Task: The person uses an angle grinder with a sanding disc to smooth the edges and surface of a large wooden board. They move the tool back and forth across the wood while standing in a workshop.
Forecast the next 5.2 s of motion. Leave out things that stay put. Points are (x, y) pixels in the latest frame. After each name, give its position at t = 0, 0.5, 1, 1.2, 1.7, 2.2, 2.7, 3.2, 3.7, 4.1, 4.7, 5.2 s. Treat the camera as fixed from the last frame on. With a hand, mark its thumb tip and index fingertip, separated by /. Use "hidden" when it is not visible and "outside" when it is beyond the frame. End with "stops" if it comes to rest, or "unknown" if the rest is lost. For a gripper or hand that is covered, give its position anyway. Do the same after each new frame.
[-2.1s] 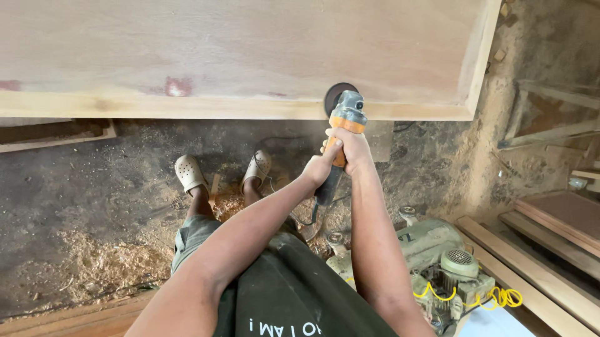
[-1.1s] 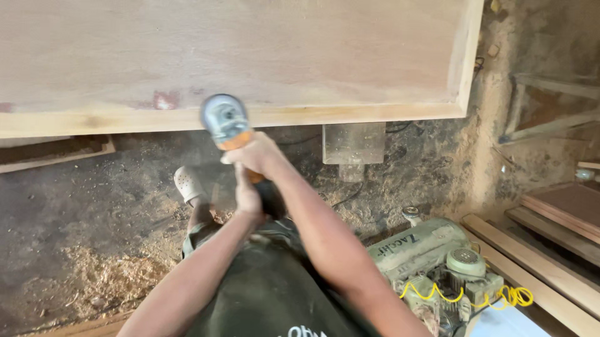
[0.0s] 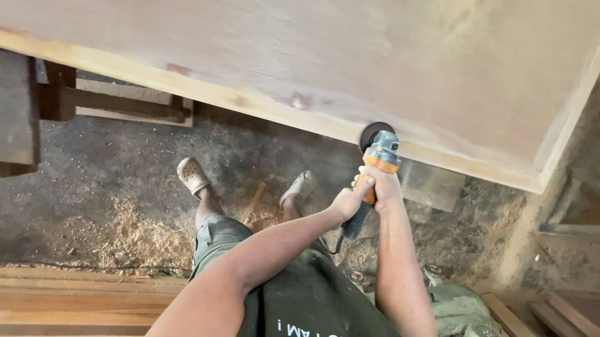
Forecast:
orange and gray angle grinder with sanding disc: (375, 175) (219, 137) (90, 101) (168, 121) (165, 101) (52, 74) outside outside (136, 110) (143, 103) (62, 81) outside
left hand: (370, 181)/(366, 199) (210, 142)/(229, 166) (84, 112)/(131, 124) (164, 130)/(192, 149) (157, 108)/(180, 143) (45, 84)/(82, 111) outside outside/(19, 99) (135, 118)/(156, 151) (141, 111)/(163, 146) (63, 90)/(94, 125) (2, 73)/(41, 113)
right hand: (363, 170)/(365, 164) (195, 130)/(202, 124) (61, 99)/(80, 98) (133, 118)/(145, 111) (143, 92)/(151, 88) (13, 62)/(30, 61) outside outside (97, 95)/(109, 92) (110, 89)/(123, 85) (16, 63)/(35, 59) outside

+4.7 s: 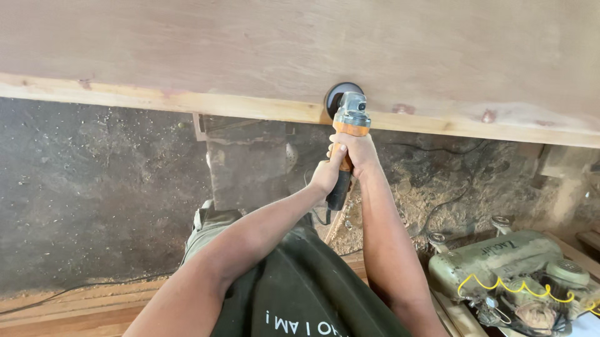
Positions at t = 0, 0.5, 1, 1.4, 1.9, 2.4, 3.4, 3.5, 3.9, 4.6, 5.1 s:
orange and gray angle grinder with sanding disc: (347, 142) (306, 138) (260, 135) (203, 145) (275, 153) (367, 157) (322, 140) (314, 139) (274, 135) (180, 134) (255, 150)
left hand: (343, 148)/(349, 168) (302, 144)/(313, 167) (255, 141)/(273, 164) (200, 153)/(229, 159) (268, 164)/(291, 171) (358, 162)/(365, 183) (316, 145)/(327, 168) (308, 145)/(319, 167) (270, 141)/(287, 163) (180, 146)/(212, 156) (248, 160)/(272, 166)
right hand: (333, 138)/(335, 130) (287, 134)/(291, 127) (237, 131)/(243, 124) (182, 148)/(187, 141) (259, 156)/(262, 153) (355, 153)/(356, 147) (305, 135)/(309, 129) (296, 134)/(299, 129) (251, 131)/(257, 125) (152, 139)/(157, 129) (234, 154)/(237, 150)

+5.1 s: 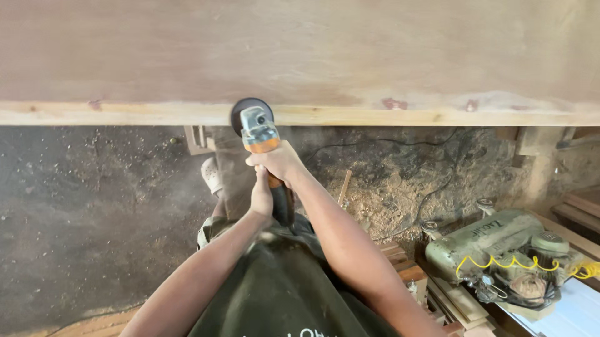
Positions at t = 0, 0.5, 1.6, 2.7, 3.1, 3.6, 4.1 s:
orange and gray angle grinder with sanding disc: (266, 156) (352, 157) (346, 141) (240, 137) (190, 142) (235, 152) (355, 161)
left hand: (259, 167)/(281, 171) (345, 166)/(357, 184) (342, 147)/(350, 166) (237, 145)/(260, 164) (187, 151)/(219, 167) (230, 167)/(255, 167) (348, 166)/(358, 185)
right hand: (249, 161)/(252, 158) (341, 158)/(341, 154) (333, 138)/(335, 131) (217, 138)/(222, 132) (163, 147)/(167, 135) (218, 160)/(221, 156) (345, 158)/(345, 153)

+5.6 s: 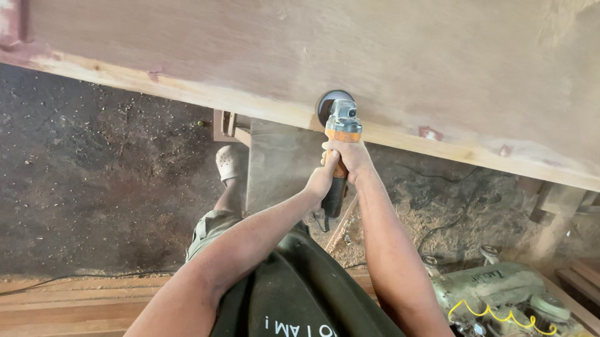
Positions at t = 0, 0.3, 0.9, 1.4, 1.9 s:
orange and gray angle grinder with sanding disc: (341, 149) (309, 141) (215, 127) (314, 156) (394, 166)
left hand: (335, 151)/(346, 174) (301, 144)/(317, 167) (207, 133)/(242, 149) (305, 158)/(320, 175) (392, 164)/(386, 186)
right hand: (326, 144)/(328, 135) (290, 137)/(295, 132) (196, 131)/(202, 123) (314, 133)/(303, 151) (409, 145)/(386, 153)

